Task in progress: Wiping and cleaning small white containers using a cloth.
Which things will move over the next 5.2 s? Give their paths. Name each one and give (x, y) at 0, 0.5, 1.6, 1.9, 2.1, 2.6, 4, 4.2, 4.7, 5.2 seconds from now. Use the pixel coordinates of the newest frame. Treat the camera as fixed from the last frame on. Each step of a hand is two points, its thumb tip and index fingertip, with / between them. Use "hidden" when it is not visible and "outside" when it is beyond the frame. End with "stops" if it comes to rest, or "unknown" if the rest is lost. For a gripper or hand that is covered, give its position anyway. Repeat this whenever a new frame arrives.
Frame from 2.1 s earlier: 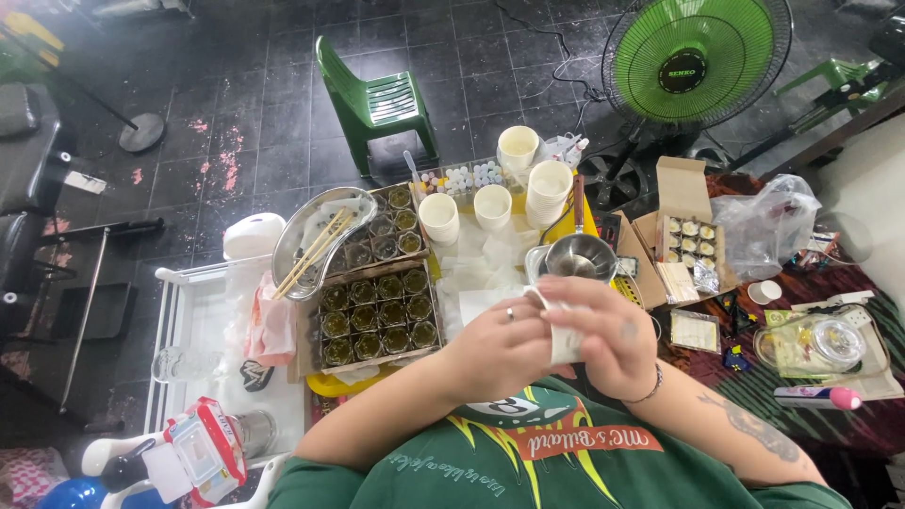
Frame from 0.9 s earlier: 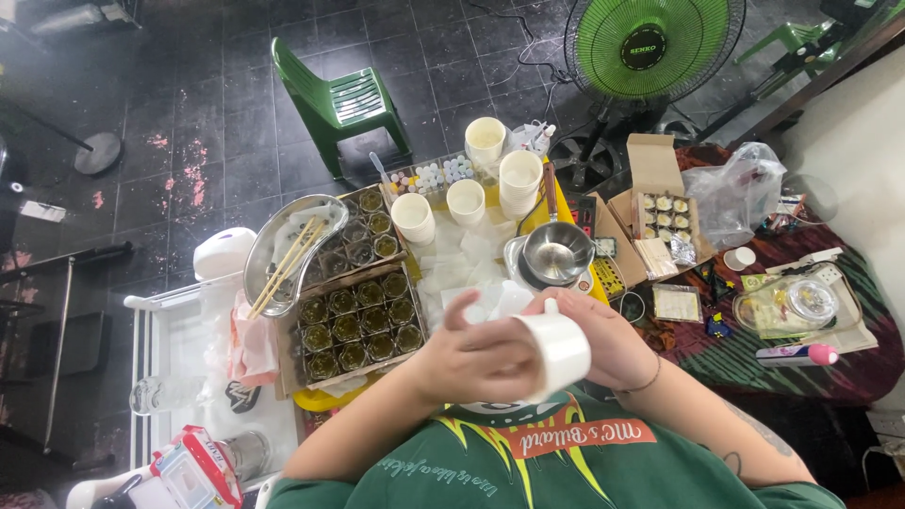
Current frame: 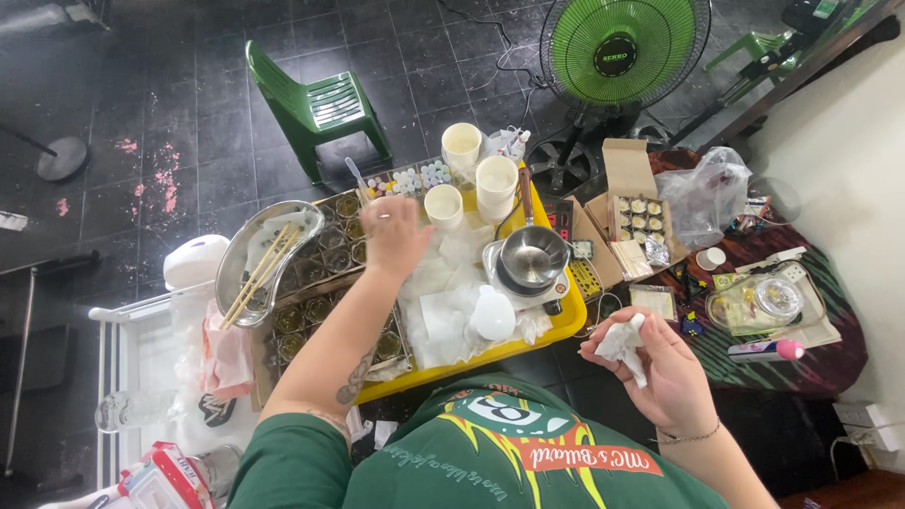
small white cup: (433, 266) (388, 227) stops
small white cup: (444, 205) (445, 201) (444, 187) (454, 220) (466, 275) (463, 328) (516, 373) (507, 373) (520, 372) (513, 360)
white wiping cloth: (622, 344) (616, 347) (604, 330) (595, 305) (577, 275) (490, 290) (525, 313) (513, 326) (504, 305) (522, 319)
left hand: (426, 226)/(398, 204) (442, 222)/(444, 223) (451, 208)/(440, 207) (440, 224)/(428, 229) (449, 274)/(440, 244) (481, 314)/(432, 258) (515, 392)/(521, 374) (517, 372)/(519, 353) (497, 382)/(508, 375) (511, 371)/(518, 350)
right hand: (650, 317)/(615, 319) (639, 320)/(605, 317) (629, 304)/(600, 298) (605, 292)/(597, 282) (571, 287)/(570, 267) (484, 309)/(475, 268) (523, 327)/(508, 309) (512, 358)/(505, 326) (535, 335)/(491, 306) (508, 357)/(507, 300)

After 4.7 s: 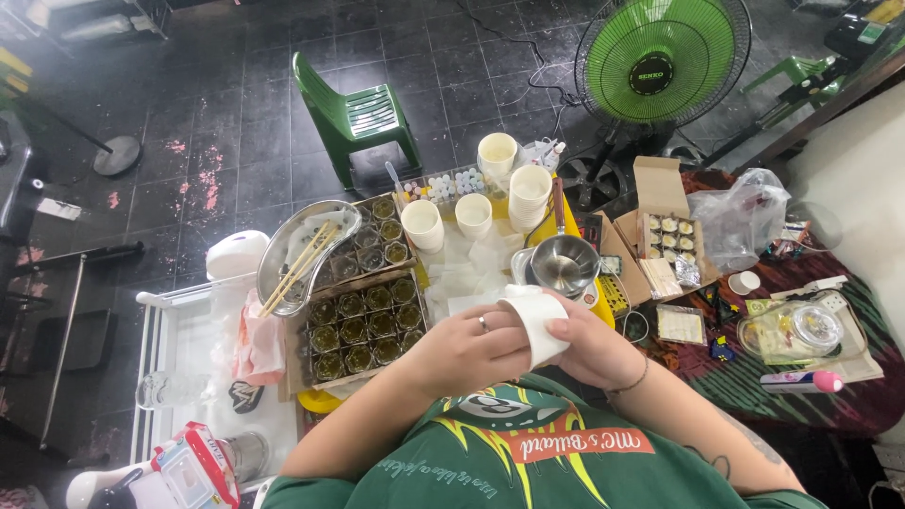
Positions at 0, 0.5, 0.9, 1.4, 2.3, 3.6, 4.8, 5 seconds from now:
small white cup: (540, 328) (532, 315) (546, 331) (515, 308) (461, 321) (433, 317) (459, 337) (473, 352)
white wiping cloth: (525, 293) (542, 303) (527, 294) (549, 309) hidden hidden hidden hidden
left hand: (515, 364)/(526, 357) (529, 355)/(537, 334) (510, 360)/(531, 352) (528, 344)/(518, 325) (456, 308)/(460, 280) (428, 318)/(424, 297) (442, 355)/(447, 300) (441, 311)/(476, 321)
right hand: (554, 320)/(512, 295) (527, 340)/(528, 284) (552, 334)/(531, 298) (537, 324)/(537, 294) (500, 357)/(477, 343) (460, 398)/(427, 319) (476, 392)/(462, 363) (504, 361)/(468, 362)

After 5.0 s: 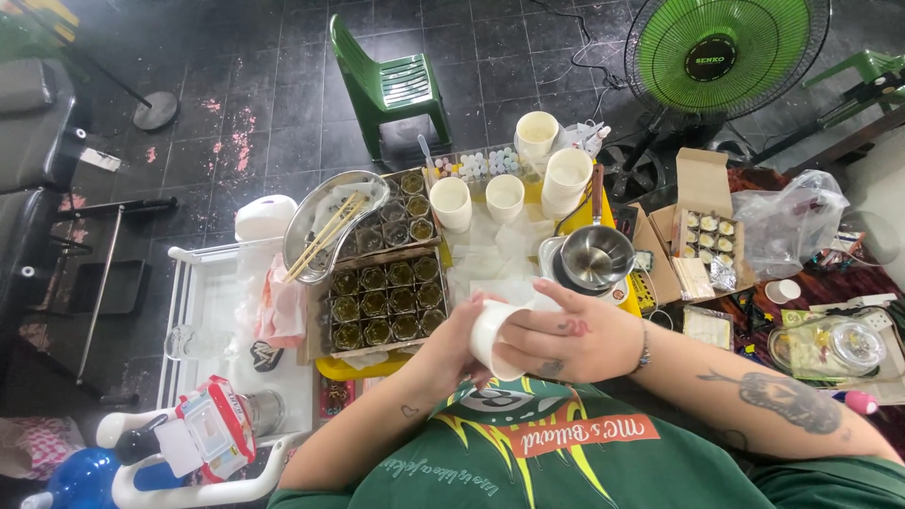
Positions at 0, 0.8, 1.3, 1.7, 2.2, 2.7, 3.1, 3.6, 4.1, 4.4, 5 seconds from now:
small white cup: (499, 338) (510, 302) (521, 295) (531, 295) (540, 293) (545, 299) (542, 304) (527, 284) (454, 172) (450, 171) (453, 182)
white wiping cloth: hidden hidden (554, 314) (553, 324) (571, 320) (585, 328) (583, 326) (581, 324) (647, 319) (653, 325) (648, 327)
left hand: (471, 293)/(505, 307) (496, 304)/(495, 280) (526, 330)/(506, 285) (520, 325)/(536, 321) (507, 337)/(499, 250) (523, 321)/(550, 322) (528, 330)/(531, 271) (521, 312)/(555, 320) (464, 198)/(441, 180) (453, 197)/(445, 185) (475, 209)/(465, 186)
right hand: (532, 351)/(496, 348) (546, 347)/(520, 325) (566, 335)/(544, 273) (551, 327)/(546, 300) (564, 329)/(562, 309) (563, 346)/(552, 326) (562, 343)/(551, 327) (588, 331)/(575, 311) (658, 315)/(645, 296) stops

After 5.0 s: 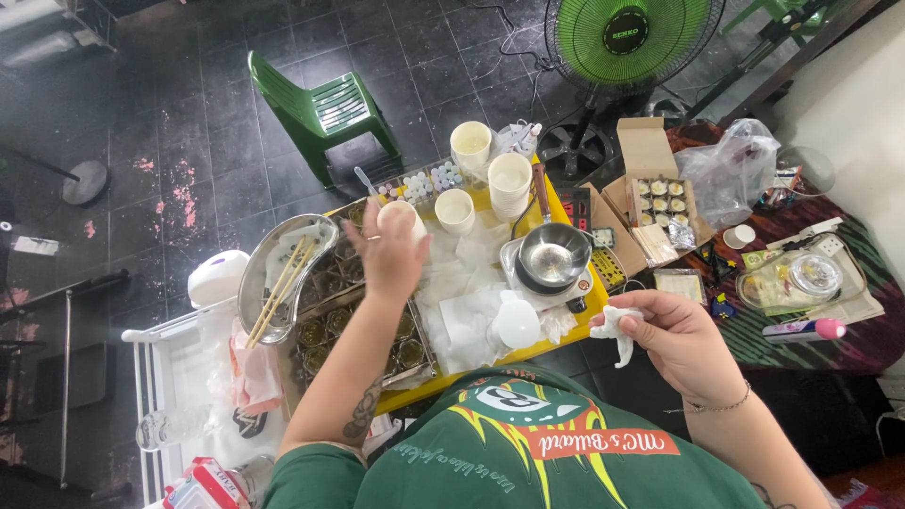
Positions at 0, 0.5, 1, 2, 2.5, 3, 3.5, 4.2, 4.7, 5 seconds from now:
small white cup: (454, 209) (457, 209) (456, 196) (489, 274) (489, 270) (484, 270) (491, 301) (466, 328) (474, 347) (484, 333)
white wiping cloth: (617, 328) (627, 335) (626, 329) hidden hidden hidden (580, 281) hidden hidden hidden
left hand: (429, 238)/(414, 217) (458, 235)/(462, 232) (474, 218)/(463, 218) (493, 294)/(482, 252) (494, 287)/(480, 241) (497, 287)/(470, 240) (510, 336)/(456, 256) (466, 334)/(459, 292) (468, 359)/(467, 308) (446, 295)/(480, 299)
right hand: (628, 319)/(611, 303) (636, 323)/(619, 309) (628, 322)/(613, 308) (502, 363)/(503, 296) (505, 361)/(506, 313) (516, 375)/(511, 287) (584, 300)/(591, 267) (503, 382)/(483, 355) (524, 452)/(480, 356) (493, 401)/(475, 357)

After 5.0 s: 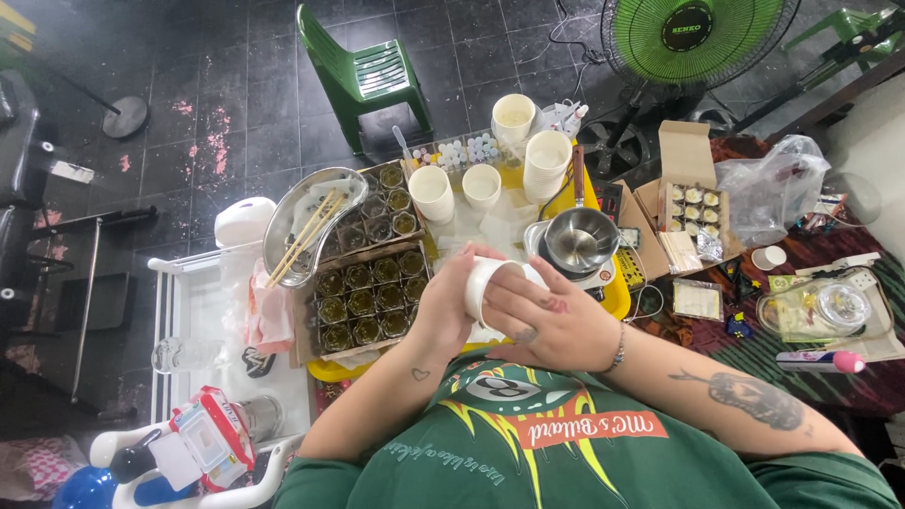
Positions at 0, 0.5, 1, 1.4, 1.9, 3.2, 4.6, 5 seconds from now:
small white cup: (495, 290) (470, 286) (480, 264) (474, 276) (469, 268) (506, 287) (504, 312) (515, 322)
white wiping cloth: hidden hidden hidden hidden hidden hidden (509, 307) (522, 336)
left hand: (463, 249)/(496, 258) (436, 284)/(463, 256) (472, 288)/(451, 231) (427, 254)/(465, 249) (436, 265)/(456, 245) (475, 287)/(511, 258) (482, 271)/(520, 309) (493, 277)/(532, 317)
right hand: (495, 356)/(483, 308) (486, 352)/(470, 307) (500, 297)/(493, 287) (498, 314)/(463, 298) (479, 346)/(464, 290) (533, 321)/(514, 309) (536, 339)/(495, 326) (572, 354)/(531, 349)

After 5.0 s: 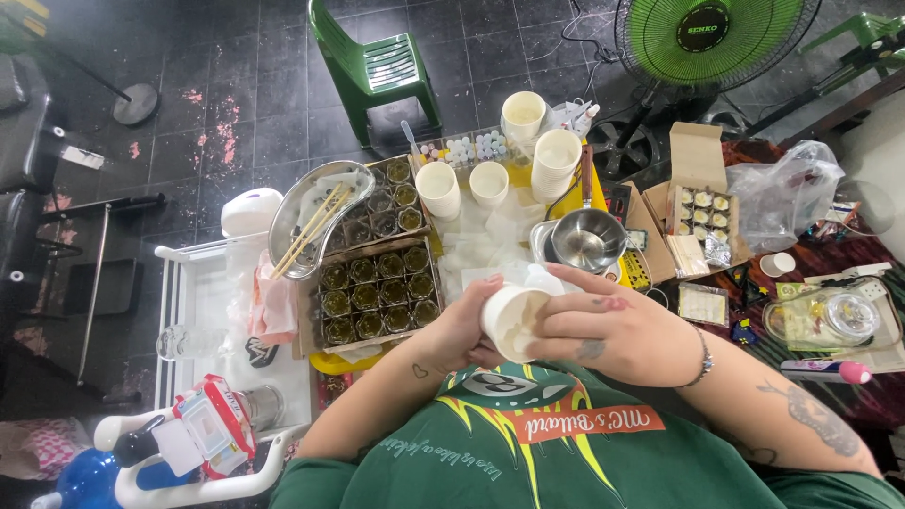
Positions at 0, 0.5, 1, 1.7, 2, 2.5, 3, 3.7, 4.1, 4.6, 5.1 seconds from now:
small white cup: (515, 321) (519, 301) (532, 291) (543, 301) (543, 347) (534, 302) (548, 305) (531, 301) (549, 318) (523, 306) (553, 334)
white wiping cloth: (520, 336) (550, 317) (573, 302) (578, 316) (580, 322) (543, 284) (543, 293) (544, 305) (522, 271) (537, 313) (518, 290)
left hand: (494, 275)/(532, 317) (506, 288)/(518, 280) (526, 322)/(531, 293) (545, 374)/(551, 340) (526, 371)/(527, 313) (528, 304)/(526, 297) (542, 346)/(529, 332) (528, 329)/(542, 308) (543, 368)/(534, 351) (519, 317)/(536, 303) (538, 362)/(549, 359)
right hand: (570, 357)/(529, 350) (551, 332)/(530, 322) (569, 318)/(560, 300) (556, 333)/(546, 321) (570, 369)/(562, 345) (547, 317)/(541, 285) (531, 350)/(528, 264) (527, 337)/(530, 317) (579, 338)/(537, 270) (537, 349)/(523, 302) (593, 313)/(525, 290)

